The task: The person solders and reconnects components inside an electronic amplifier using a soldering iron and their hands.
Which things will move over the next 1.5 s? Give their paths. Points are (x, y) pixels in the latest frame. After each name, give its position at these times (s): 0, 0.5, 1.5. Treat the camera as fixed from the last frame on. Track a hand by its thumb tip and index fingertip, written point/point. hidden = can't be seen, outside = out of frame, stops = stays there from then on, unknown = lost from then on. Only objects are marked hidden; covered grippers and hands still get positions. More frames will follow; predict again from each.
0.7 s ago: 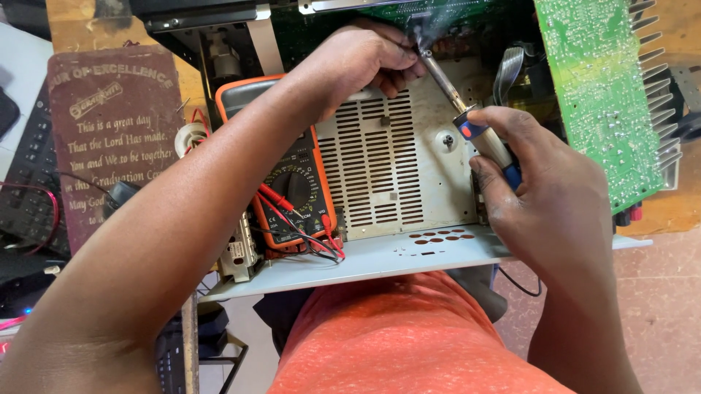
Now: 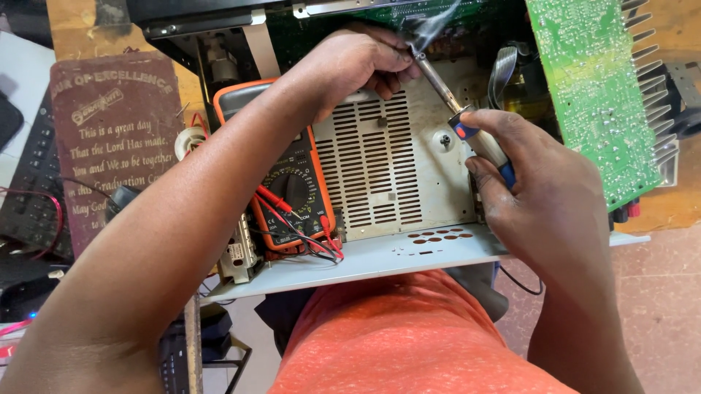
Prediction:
soldering iron with blue and white handle: (463, 124) outside hidden
left hand: (410, 64)/(422, 69) (424, 51)/(430, 66) (419, 87)/(412, 101)
right hand: (477, 165)/(469, 121) outside outside/(692, 113)

